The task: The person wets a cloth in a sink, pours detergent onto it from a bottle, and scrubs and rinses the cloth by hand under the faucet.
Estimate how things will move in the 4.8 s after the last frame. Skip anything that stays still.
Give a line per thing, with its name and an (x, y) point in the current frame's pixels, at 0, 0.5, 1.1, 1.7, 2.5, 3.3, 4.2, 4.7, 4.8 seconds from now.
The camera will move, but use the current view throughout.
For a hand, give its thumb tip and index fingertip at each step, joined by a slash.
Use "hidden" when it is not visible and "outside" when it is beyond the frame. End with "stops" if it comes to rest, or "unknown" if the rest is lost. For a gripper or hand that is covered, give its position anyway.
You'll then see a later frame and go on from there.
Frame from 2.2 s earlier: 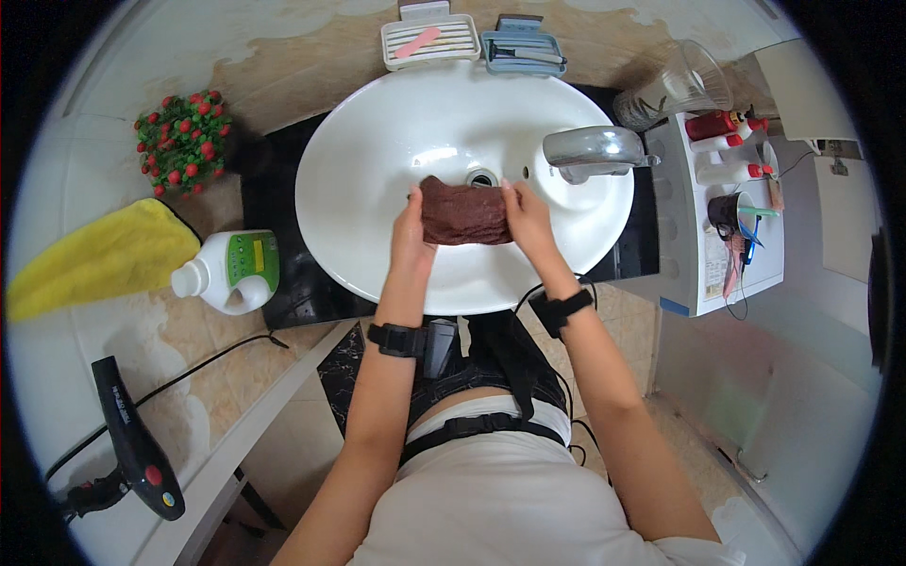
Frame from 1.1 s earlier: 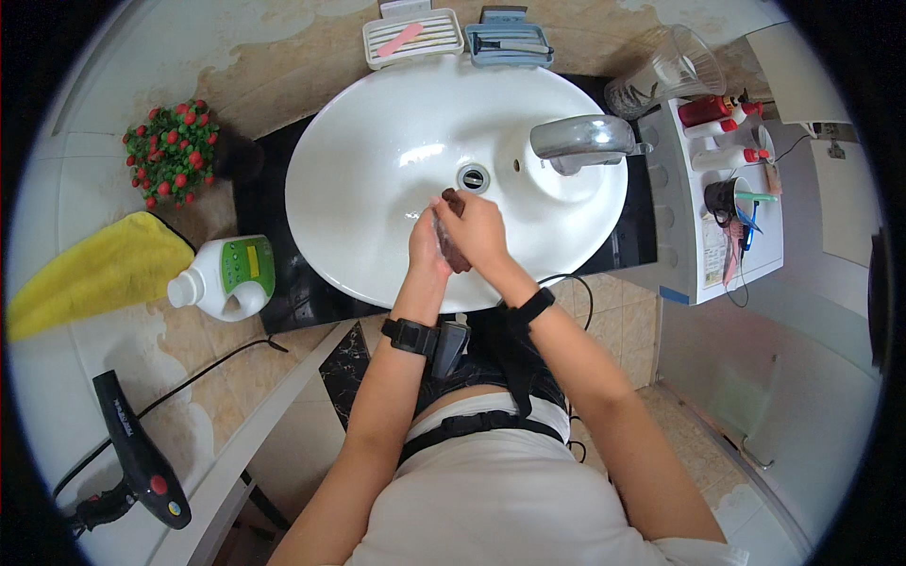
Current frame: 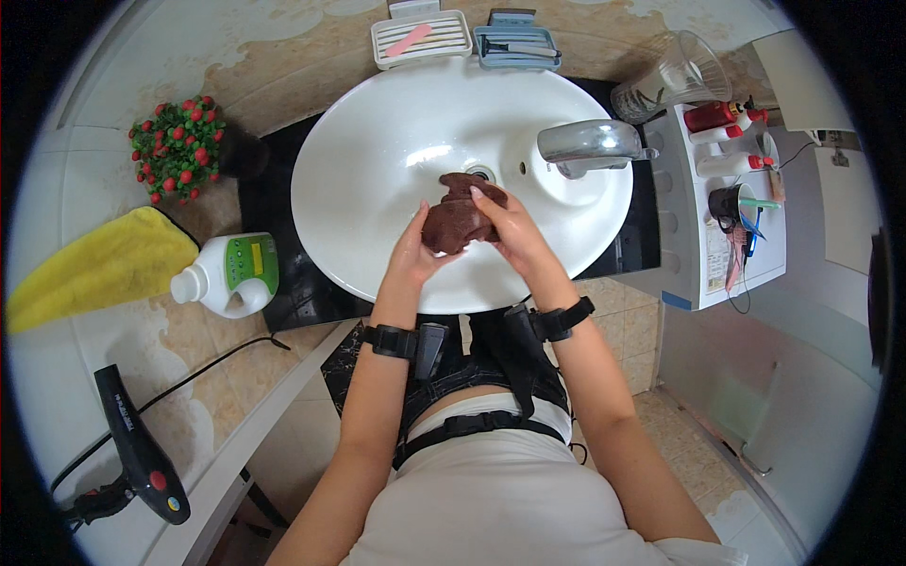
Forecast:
brown cloth: (460, 216) (451, 239) (477, 238) (474, 182) (470, 201) (459, 224) (479, 209) (458, 232) (455, 231)
left hand: (418, 199)/(438, 204) (443, 201)/(458, 203) (466, 196)/(477, 208) (448, 151)/(469, 152) (428, 161)/(471, 168) (436, 192)/(461, 201) (418, 204)/(431, 210) (431, 191)/(470, 191) (438, 184)/(467, 193)
right hand: (471, 193)/(461, 195) (452, 205)/(458, 208) (495, 202)/(510, 206) (633, 133)/(640, 146) (592, 221)/(593, 216) (447, 205)/(465, 213) (518, 187)/(525, 174) (469, 201)/(475, 191) (463, 207)/(477, 202)

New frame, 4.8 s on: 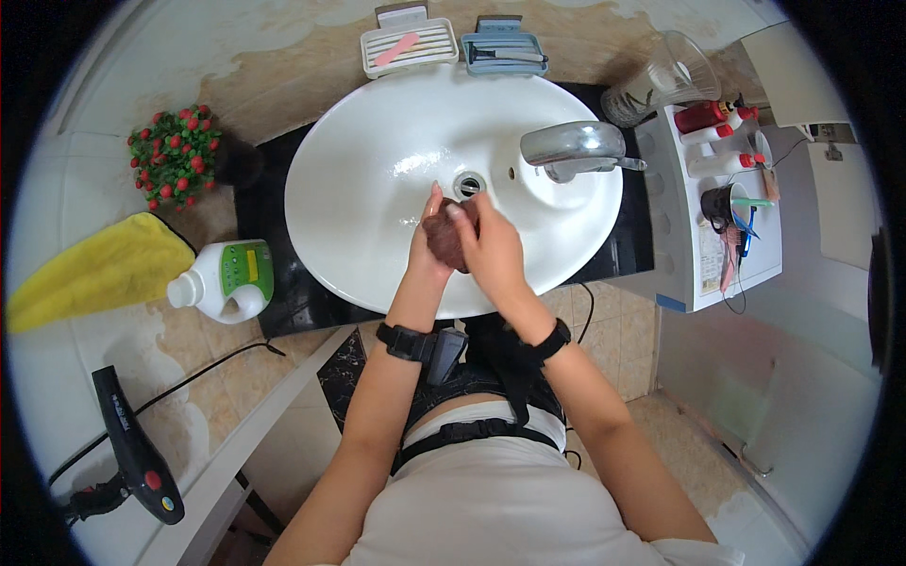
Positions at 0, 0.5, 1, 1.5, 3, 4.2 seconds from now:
brown cloth: (444, 235) (417, 241) (444, 195) (409, 235) (440, 214) (449, 210)
left hand: (428, 188)/(456, 197) (411, 217)/(426, 218) (377, 202)/(414, 195) (371, 210)/(399, 198) (404, 185)/(423, 182) (355, 195)/(389, 197)
right hand: (450, 211)/(466, 205) (420, 218)/(439, 220) (420, 234)/(427, 192) (464, 193)/(436, 199) (456, 212)/(447, 208) (526, 165)/(496, 180)

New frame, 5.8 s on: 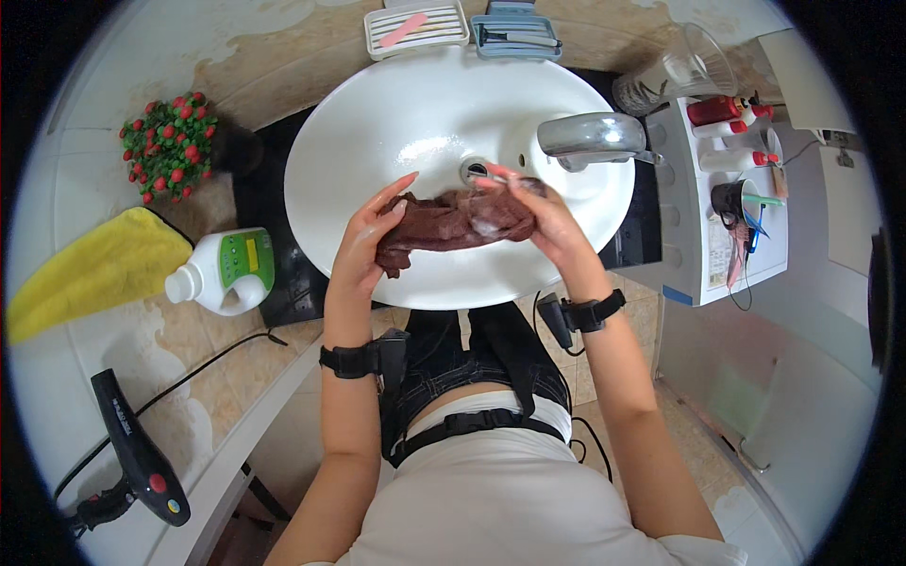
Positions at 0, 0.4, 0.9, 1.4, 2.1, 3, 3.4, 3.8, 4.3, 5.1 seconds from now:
brown cloth: (453, 222) (425, 237) (453, 243) (457, 222) (463, 235) (459, 233) (429, 201) (452, 221) (440, 223) (463, 222)
left hand: (405, 206)/(416, 181) (393, 188)/(417, 175) (426, 192)/(447, 201) (429, 185)/(448, 198) (443, 182)/(462, 191) (436, 194)/(455, 201) (350, 187)/(361, 171) (433, 216)/(448, 174) (388, 179)/(407, 172) (427, 166)/(444, 182)
right hand: (514, 178)/(490, 177) (442, 217)/(433, 226) (436, 204)/(450, 209) (479, 175)/(481, 191) (475, 197)/(451, 218) (457, 193)/(471, 206) (510, 184)/(493, 186) (457, 207)/(456, 193) (473, 199)/(465, 217) (596, 182)/(606, 185)

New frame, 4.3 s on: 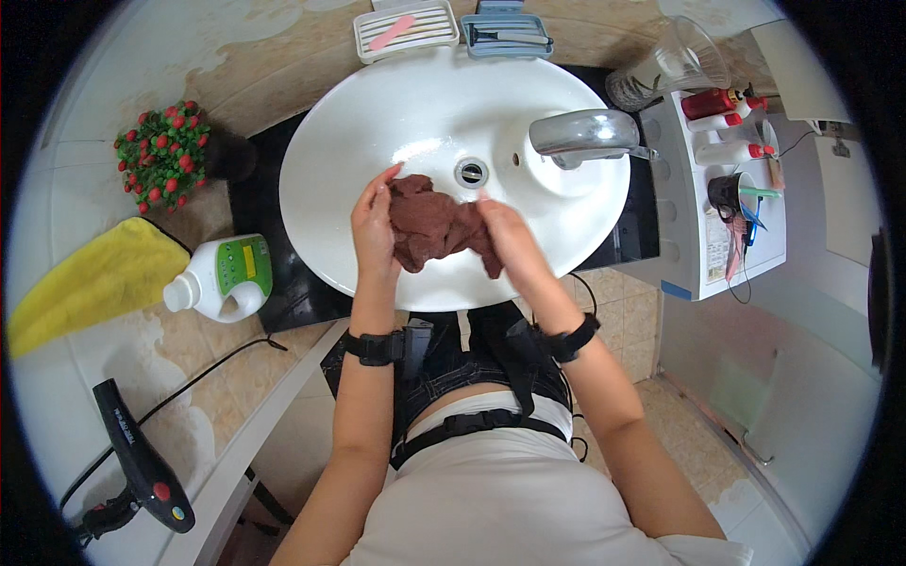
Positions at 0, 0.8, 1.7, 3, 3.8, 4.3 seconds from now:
brown cloth: (436, 225) (459, 224) (479, 186) (455, 171) (461, 184) (411, 164)
left hand: (383, 183)/(402, 175) (422, 169)/(439, 185) (467, 141)/(466, 145) (425, 158)/(449, 152) (428, 156)/(447, 156) (383, 141)/(395, 142)
right hand: (469, 201)/(461, 219) (592, 180)/(601, 183) (593, 193)/(586, 200) (459, 153)/(467, 146) (544, 174)/(548, 168) (642, 140)/(634, 140)

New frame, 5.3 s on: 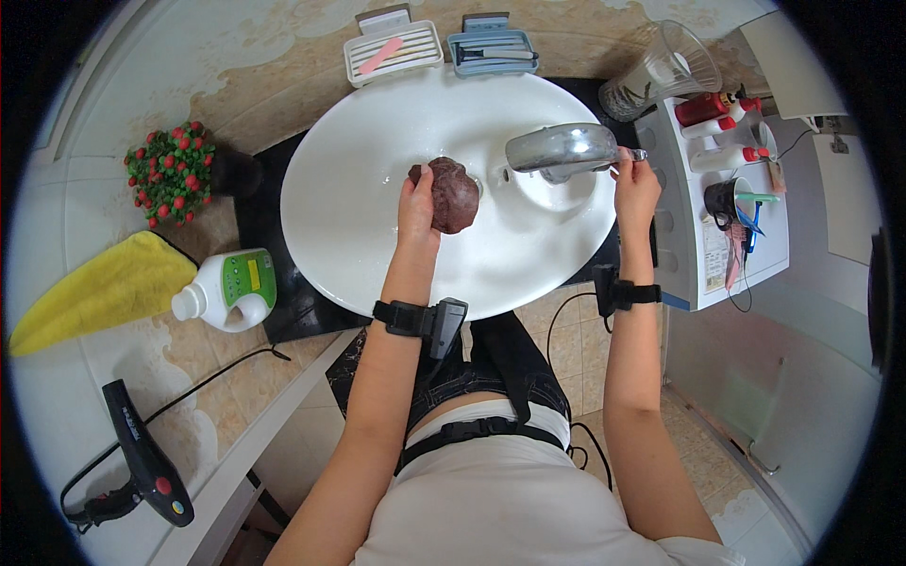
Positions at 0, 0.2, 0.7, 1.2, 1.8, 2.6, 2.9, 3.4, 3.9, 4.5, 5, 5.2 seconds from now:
brown cloth: (452, 195) (459, 201) (459, 201) (470, 201) (479, 212) (489, 177) (481, 193) (457, 179) (495, 186) (484, 207) (483, 196) (490, 189)
left hand: (421, 164)/(429, 165) (433, 164)/(440, 166) (435, 163)/(444, 165) (448, 163)/(452, 165) (482, 178)/(485, 176) (479, 160)/(497, 158) (468, 159)/(486, 163) (405, 170)/(416, 165) (492, 145)/(511, 157) (470, 167)/(484, 176) (459, 169)/(492, 182) (470, 155)/(498, 165)
right hand: (625, 152)/(617, 151) (626, 152)/(616, 150) (625, 151)/(616, 152) (624, 154)/(619, 153) (491, 162)/(479, 168) (473, 177)/(494, 162) (470, 164)/(484, 158) (503, 143)/(500, 143) (462, 190)/(497, 169) (482, 160)/(490, 174) (500, 155)/(489, 158) (474, 189)/(500, 172)

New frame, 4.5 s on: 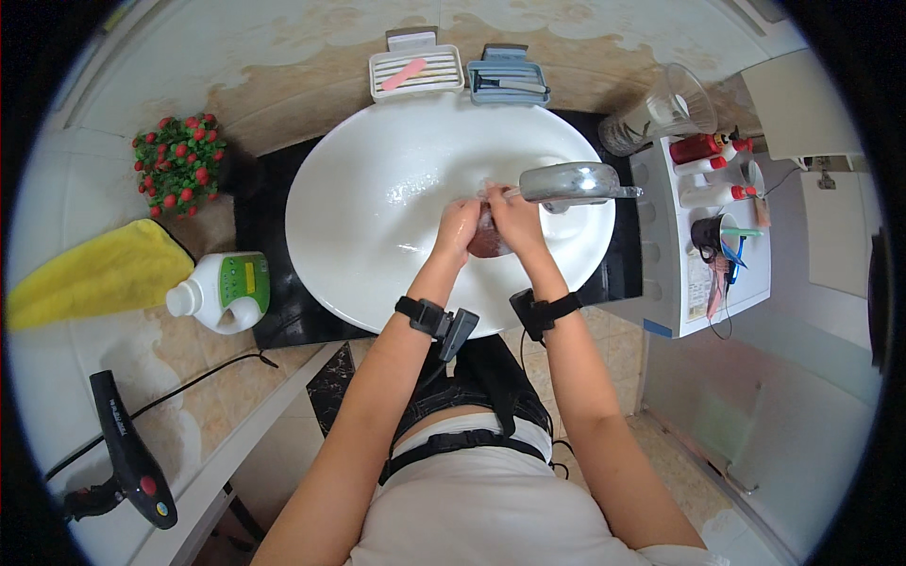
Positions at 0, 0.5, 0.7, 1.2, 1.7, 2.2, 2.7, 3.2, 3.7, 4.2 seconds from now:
brown cloth: (487, 232) (487, 222) (495, 216) (504, 227) (482, 215) (470, 213) (474, 214) (461, 226) (472, 204) (481, 231)
left hand: (476, 192)/(489, 202) (467, 194)/(495, 209) (478, 181)/(503, 193) (499, 187)/(508, 194) (467, 176)/(466, 196) (457, 180)/(472, 175) (448, 187)/(456, 182) (466, 205)/(469, 157) (456, 208)/(445, 197) (456, 185)/(470, 186)
right hand: (490, 187)/(495, 201) (509, 185)/(497, 186) (482, 215)/(506, 201) (506, 209)/(512, 205) (505, 218)/(511, 213) (458, 238)/(472, 203) (490, 213)/(491, 209) (484, 208)/(470, 192) (506, 206)/(495, 191) (503, 205)/(487, 199)

